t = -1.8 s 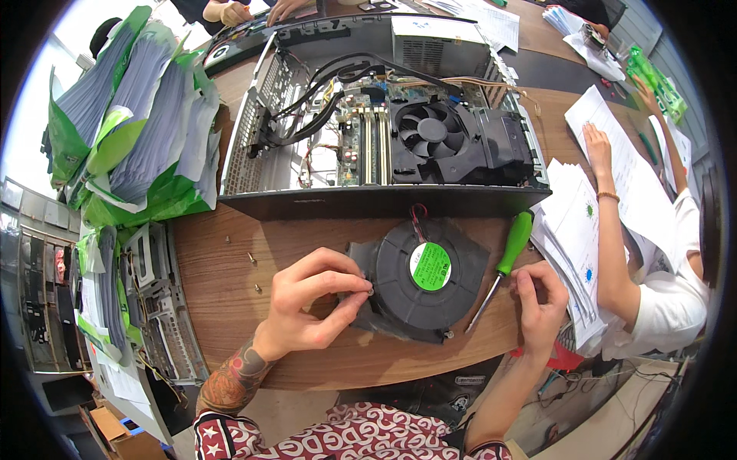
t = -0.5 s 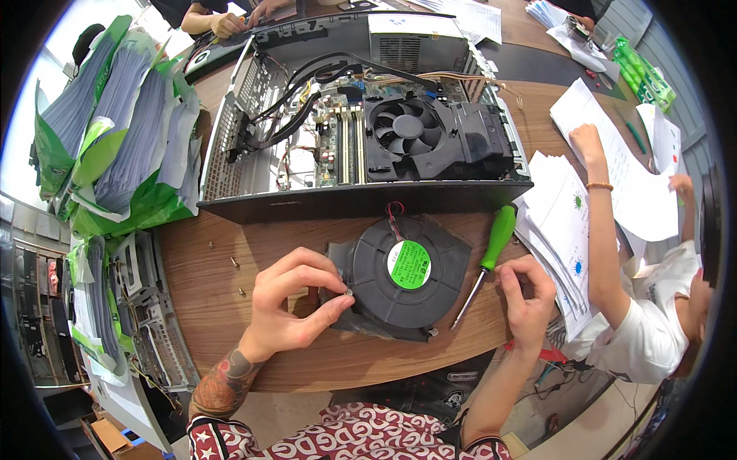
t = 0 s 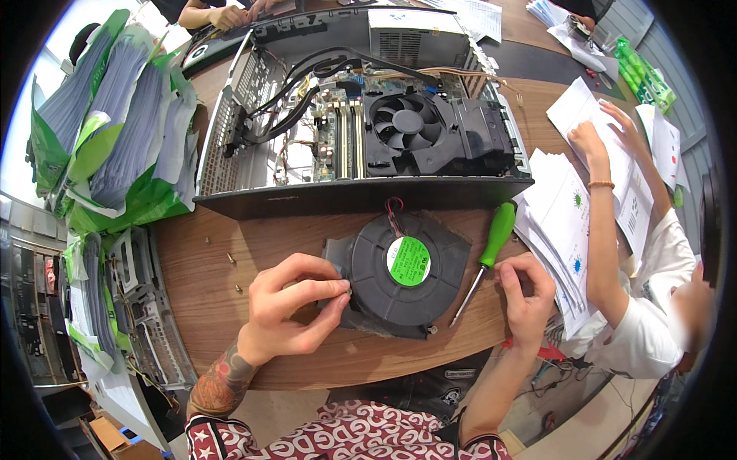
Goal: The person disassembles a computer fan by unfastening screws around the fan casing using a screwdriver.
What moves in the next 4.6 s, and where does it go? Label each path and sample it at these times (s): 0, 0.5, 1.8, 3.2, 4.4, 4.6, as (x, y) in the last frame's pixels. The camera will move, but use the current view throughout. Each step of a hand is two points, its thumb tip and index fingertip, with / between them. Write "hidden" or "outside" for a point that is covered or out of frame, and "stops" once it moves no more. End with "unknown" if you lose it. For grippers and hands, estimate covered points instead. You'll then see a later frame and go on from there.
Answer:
left hand: (343, 297)/(345, 286) (352, 299)/(345, 278) (316, 285)/(327, 267) (325, 313)/(337, 277) (347, 326)/(342, 274) (348, 321)/(342, 273)
right hand: (502, 267)/(501, 268) (505, 267)/(503, 269) (515, 247)/(511, 251) (407, 204)/(439, 217) (417, 200)/(427, 211) (419, 201)/(431, 212)

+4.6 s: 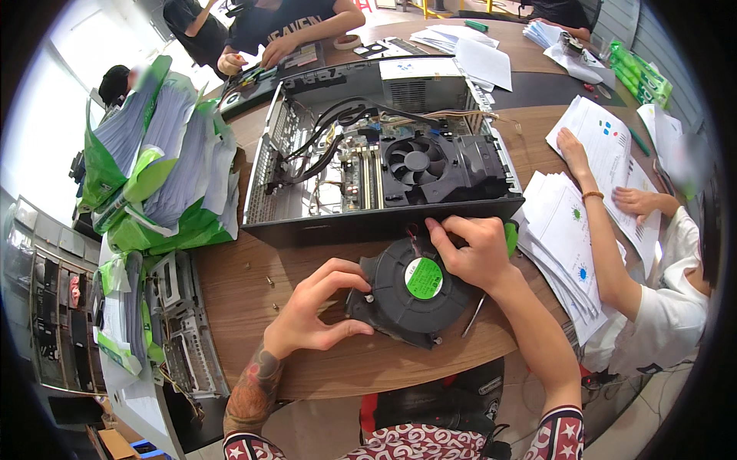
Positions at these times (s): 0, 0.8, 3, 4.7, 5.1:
left hand: (372, 332)/(367, 288) (370, 330)/(367, 292) (361, 301)/(364, 291) stops

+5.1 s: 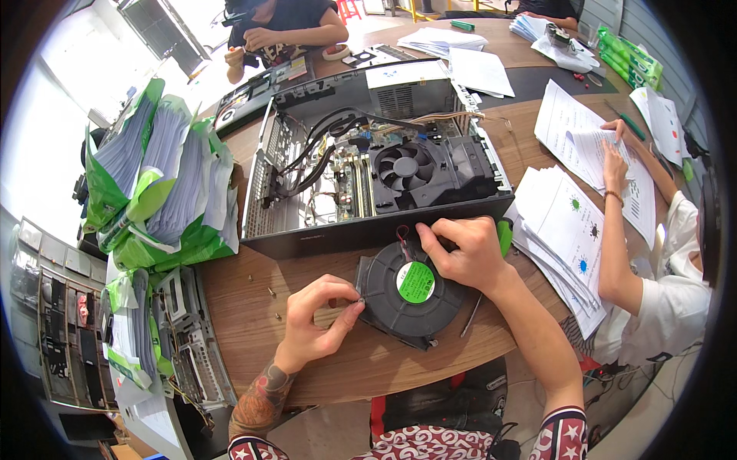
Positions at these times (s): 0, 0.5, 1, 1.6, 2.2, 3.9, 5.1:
left hand: (360, 305)/(356, 298) (361, 307)/(356, 298) (359, 309)/(355, 298) (360, 307)/(355, 298) (342, 309)/(339, 298) (345, 306)/(344, 293) (353, 299)/(351, 291)
right hand: (424, 231)/(436, 240) (423, 231)/(436, 240) (421, 230)/(438, 244) (420, 229)/(438, 245) (407, 234)/(426, 247) (414, 233)/(432, 244) (420, 235)/(437, 247)

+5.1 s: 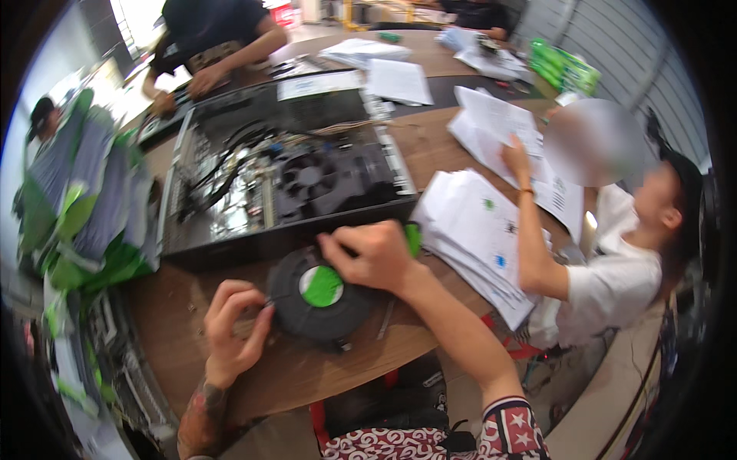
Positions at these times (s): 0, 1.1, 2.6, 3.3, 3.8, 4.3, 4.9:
green-handled screwdriver: (390, 308) (424, 265) (425, 314) (410, 365) (410, 376) (415, 363) (418, 348)
small silver screw: (269, 302) (258, 293) stops
left hand: (263, 310)/(259, 303) (290, 326)/(273, 303) (336, 370)/(351, 349) (311, 348)/(280, 276) (321, 357)/(294, 272) (316, 351)/(293, 274) (316, 350)/(293, 273)
right hand: (322, 243)/(341, 253) (416, 240)/(440, 254) (460, 303)/(436, 277) (384, 396)/(424, 350) (381, 398)/(408, 368) (379, 382)/(420, 354) (401, 358)/(423, 325)

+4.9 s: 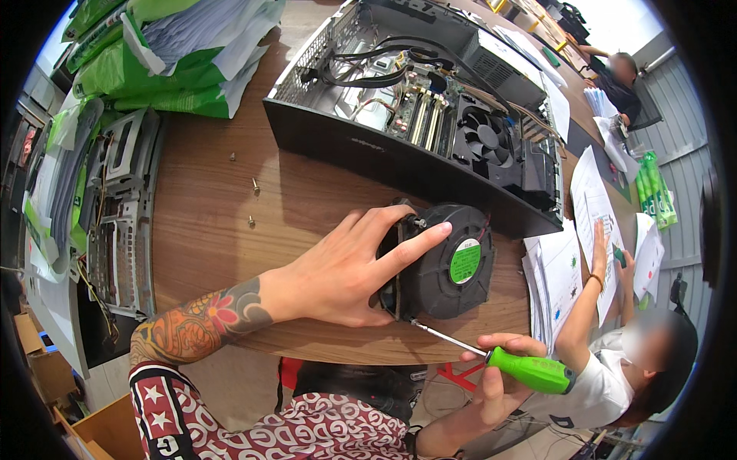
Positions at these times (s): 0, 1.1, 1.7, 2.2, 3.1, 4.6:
green-handled screwdriver: (493, 358) (486, 375) (475, 379) (489, 368) (477, 383) (486, 377)
right hand: (497, 365)/(516, 342) (483, 381)/(509, 364) (449, 394)/(480, 371) (473, 376)/(498, 349) (457, 390)/(479, 359) (515, 423)/(511, 326)

